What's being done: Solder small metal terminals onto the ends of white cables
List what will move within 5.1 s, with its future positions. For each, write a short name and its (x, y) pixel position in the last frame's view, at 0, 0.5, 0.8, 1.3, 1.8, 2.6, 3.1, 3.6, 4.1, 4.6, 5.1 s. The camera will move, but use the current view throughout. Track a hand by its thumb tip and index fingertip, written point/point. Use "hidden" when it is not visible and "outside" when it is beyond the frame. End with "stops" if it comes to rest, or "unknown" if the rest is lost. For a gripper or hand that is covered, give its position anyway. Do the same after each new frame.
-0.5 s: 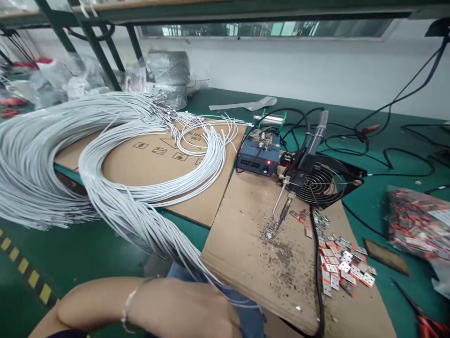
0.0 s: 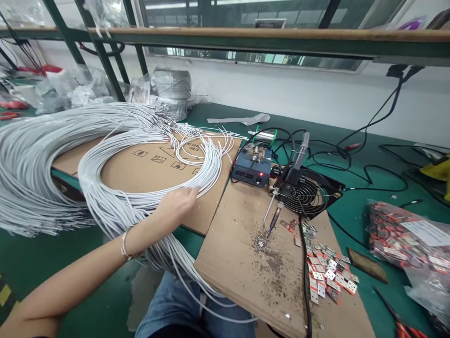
white cable: (199, 192) (307, 336) (270, 317) (278, 311) (264, 311) (258, 314) (250, 302) (245, 311) (234, 318) (247, 301) (249, 304)
left hand: (191, 199)/(200, 198) (310, 337)/outside (274, 329)/outside (285, 321)/(268, 333) (267, 315)/(258, 332) (259, 319)/(251, 337) (259, 309)/(245, 321) (248, 307)/outside (254, 309)/(246, 336) (247, 305)/(249, 319) (256, 308)/(245, 323)

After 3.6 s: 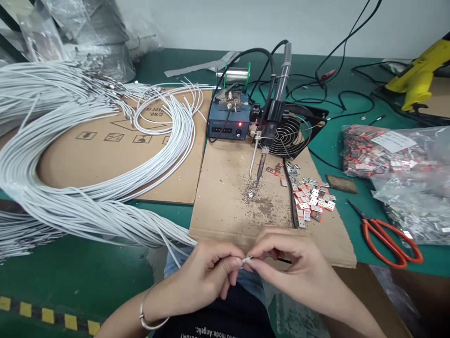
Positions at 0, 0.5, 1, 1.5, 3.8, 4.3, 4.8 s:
white cable: (243, 262) (233, 274) (244, 252) (246, 254) (247, 242) stops
red-handled scissors: (385, 238) (385, 238) (385, 238) (385, 238) hidden (322, 263) hidden
left hand: (246, 258)/(238, 285) (252, 260)/(248, 281) (245, 256)/(248, 266) (254, 257)/(246, 270) (254, 247)/(265, 244) (251, 246)/(264, 240) (251, 245)/(260, 241)
right hand: (247, 261)/(249, 270) (247, 253)/(254, 265) (247, 251)/(249, 253) (285, 233)/(288, 251) unknown

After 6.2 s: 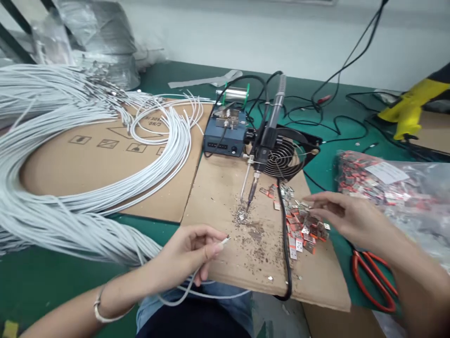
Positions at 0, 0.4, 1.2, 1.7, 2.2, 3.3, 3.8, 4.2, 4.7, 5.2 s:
white cable: (191, 282) (193, 255) (202, 238) (202, 237) (203, 236) (201, 240) stops
small metal terminal: (304, 207) (258, 226) (247, 210) stops
left hand: (228, 248)/(224, 245) (236, 222)/(234, 228) (242, 213)/(240, 219) (242, 213)/(241, 219) (243, 212)/(241, 218) (243, 213)/(245, 213) (243, 214)/(244, 213) (242, 214)/(243, 214) (241, 212)/(237, 218) (241, 214)/(237, 219)
right hand: (308, 207)/(302, 207) (253, 230)/(260, 235) (248, 210)/(248, 213) (246, 209)/(248, 214) (246, 207)/(248, 212) (248, 207)/(248, 211) (246, 207)/(248, 212) (247, 208)/(248, 212) stops

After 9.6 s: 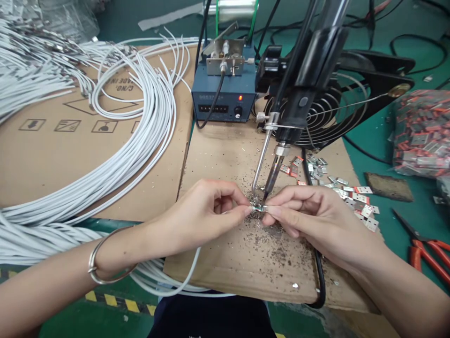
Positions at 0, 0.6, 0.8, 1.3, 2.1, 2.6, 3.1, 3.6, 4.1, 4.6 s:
white cable: (196, 259) (197, 261) (198, 262) (196, 263) (197, 270) (198, 277) (199, 271) (198, 274) (197, 265) (197, 263)
small metal terminal: (263, 208) (263, 209) (262, 209) (262, 212) (260, 223) (262, 231) (265, 224) (263, 229) (263, 216) (263, 210)
left hand: (252, 213)/(249, 221) (249, 213)/(247, 221) (251, 213)/(246, 220) (251, 214)/(246, 221) (251, 224)/(254, 233) (258, 232)/(255, 241) (256, 228)/(254, 238) (258, 230)/(254, 238) (250, 219)/(248, 228) (246, 213)/(249, 220)
right hand: (266, 209)/(266, 215) (264, 211)/(265, 216) (262, 212)/(264, 215) (259, 216)/(266, 219) (273, 226)/(255, 220) (275, 237)/(261, 233) (279, 228)/(268, 226) (276, 235)/(263, 233) (262, 224)/(263, 223) (263, 215)/(266, 217)

